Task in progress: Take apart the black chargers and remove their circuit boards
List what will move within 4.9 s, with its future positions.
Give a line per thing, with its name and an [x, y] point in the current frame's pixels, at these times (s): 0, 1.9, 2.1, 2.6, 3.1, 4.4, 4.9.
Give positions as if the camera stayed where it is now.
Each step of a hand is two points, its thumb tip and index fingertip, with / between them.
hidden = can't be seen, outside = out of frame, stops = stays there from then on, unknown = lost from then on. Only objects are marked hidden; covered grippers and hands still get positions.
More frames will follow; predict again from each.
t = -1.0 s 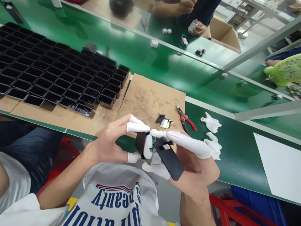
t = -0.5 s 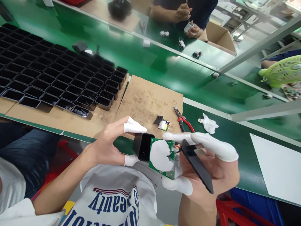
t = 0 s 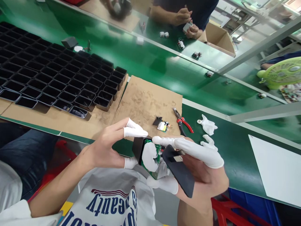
black charger shell: [138, 148] [136, 149] [135, 149] [141, 147] [142, 148] [131, 143] [134, 171]
green circuit board with black plug cap: [154, 158] hidden [145, 154] [145, 146] [147, 147] [143, 139] [131, 151]
left hand: [139, 154]/[151, 136] [140, 160]/[147, 136] [140, 162]/[147, 136] [142, 158]/[146, 137] [139, 155]/[148, 136] [131, 155]/[125, 135] [135, 192]/[129, 167]

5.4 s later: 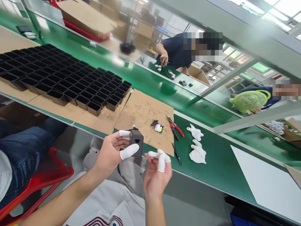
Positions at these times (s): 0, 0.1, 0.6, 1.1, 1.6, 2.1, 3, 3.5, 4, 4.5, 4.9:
black charger shell: [136, 143] [137, 140] [138, 128] [141, 134] [135, 131] [132, 131] [132, 131] [130, 130] [130, 131] [135, 132] [139, 136]
green circuit board with black plug cap: [135, 127] [135, 125] [138, 119] [140, 123] [128, 121] [126, 120] [125, 120] [124, 120] [124, 120] [135, 122] [139, 125]
black tweezers: [177, 154] [177, 154] [178, 149] [167, 141] [153, 139] [149, 140] [147, 140] [143, 142] [142, 143] [165, 152] [167, 154]
left hand: [143, 151]/[134, 137] [143, 146]/[135, 133] [142, 131]/[136, 125] [145, 136]/[140, 131] [138, 137]/[133, 127] [135, 134]/[130, 125] [135, 134]/[129, 124] [132, 133]/[127, 124] [132, 134]/[126, 125] [138, 136]/[134, 128] [141, 141]/[137, 132]
right hand: [162, 153]/[156, 151] [169, 147]/[167, 147] [173, 143]/[174, 148] [161, 141]/[158, 133] [151, 138]/[144, 136] [149, 137]/[142, 139] [145, 137]/[140, 132] [139, 138]/[135, 142] [139, 138]/[134, 141] [160, 145]/[158, 140] [159, 146]/[158, 142]

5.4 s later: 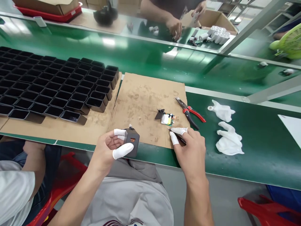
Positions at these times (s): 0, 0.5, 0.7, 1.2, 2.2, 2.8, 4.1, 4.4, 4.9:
black charger shell: [132, 143] [124, 134] [127, 132] [125, 132] [126, 131] [129, 127] [138, 128] [136, 129] [135, 128]
green circuit board with black plug cap: [130, 127] [125, 131] [127, 130] [126, 127] [127, 128] [130, 122] [140, 123] [138, 124] [137, 122]
left hand: [134, 146]/[128, 136] [124, 137]/[125, 130] [126, 141]/[118, 124] [128, 140]/[124, 127] [123, 142]/[124, 134] [113, 130]/[108, 122] [117, 133]/[114, 126] stops
right hand: [173, 133]/[171, 131] [126, 142]/[127, 128] [130, 140]/[134, 125] [129, 133]/[126, 131] [128, 138]/[123, 133] [132, 132]/[128, 130] [141, 132]/[139, 125] [139, 133]/[135, 129] [138, 131]/[141, 126]

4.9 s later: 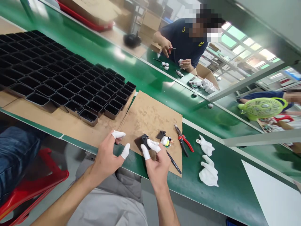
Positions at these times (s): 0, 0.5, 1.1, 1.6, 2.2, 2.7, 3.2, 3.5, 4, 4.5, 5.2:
black charger shell: [142, 143] [161, 152] [154, 129] [152, 133] [148, 129] [152, 128] [152, 130] [154, 130] [152, 128] [152, 126] [151, 128]
green circuit board with black plug cap: [144, 138] [163, 135] [159, 127] [153, 133] [150, 127] [150, 129] [149, 131] [150, 132] [150, 130] [151, 127] [163, 124]
red and black pliers: [182, 138] [182, 138] [182, 138] [182, 138] [184, 141] [193, 146] [174, 149] [173, 147] [166, 141] [168, 138] [180, 136]
left hand: [125, 143]/[125, 136] [124, 143]/[124, 138] [152, 135]/[158, 125] [155, 139]/[157, 128] [154, 136]/[152, 125] [155, 135]/[160, 123] [154, 135]/[162, 125] [153, 134]/[164, 126] [149, 129]/[162, 125] [150, 126]/[159, 123] [148, 129]/[156, 124]
right hand: [145, 146]/[147, 142] [170, 150]/[158, 142] [158, 130]/[159, 125] [162, 131]/[160, 129] [183, 145]/[188, 151] [204, 147]/[192, 148] [181, 149]/[177, 154] [180, 148]/[179, 158] [168, 144]/[168, 144] [170, 140]/[168, 141] [182, 135]/[187, 142]

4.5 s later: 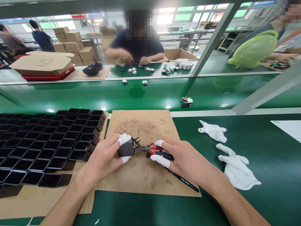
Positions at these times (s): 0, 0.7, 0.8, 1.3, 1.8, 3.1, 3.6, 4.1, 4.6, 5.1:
black charger shell: [126, 148] [127, 151] [129, 152] [129, 153] [134, 154] [141, 162] [140, 166] [138, 166] [137, 166] [144, 160]
green circuit board with black plug cap: [135, 144] [146, 133] stops
green circuit board with black plug cap: [150, 149] [150, 149] [150, 149] [150, 149] [150, 149] [154, 165] [146, 164] [144, 165] [144, 166] [148, 159]
red and black pliers: [154, 151] [169, 138] [170, 138] [178, 142] [177, 133] stops
left hand: [125, 148]/[132, 140] [127, 152]/[129, 143] [128, 153]/[130, 145] [130, 155]/[130, 145] [136, 161]/[134, 147] [141, 168]/[142, 153] [141, 172]/[145, 154] [142, 172]/[144, 154] [142, 172]/[144, 156] [134, 146]/[130, 133]
right hand: [151, 155]/[154, 154] [167, 138]/[178, 142] [167, 134]/[185, 142] [175, 139]/[194, 150] [178, 137]/[187, 142] [160, 199]/[154, 153] [146, 191]/[145, 155] [143, 188]/[143, 154] [143, 186]/[140, 152] [144, 171]/[143, 148]

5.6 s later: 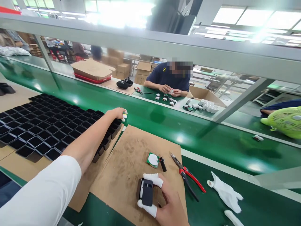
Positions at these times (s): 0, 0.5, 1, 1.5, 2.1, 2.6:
black charger shell: [140, 190] [149, 186] [142, 188] [142, 196] stops
green circuit board with black plug cap: [145, 190] [159, 187] [154, 191] [154, 197] [150, 198] [149, 197]
green circuit board with black plug cap: [124, 116] [137, 143] [129, 162] stops
left hand: [129, 118]/[128, 114] [135, 144]/[138, 141] [146, 201]/[150, 182] [141, 204]/[148, 181] [141, 199]/[148, 181] [141, 201]/[148, 182]
right hand: [137, 200]/[143, 177] [150, 200]/[157, 174] [147, 210]/[156, 180] [145, 219]/[155, 182] [141, 219]/[150, 180] [139, 216]/[147, 179]

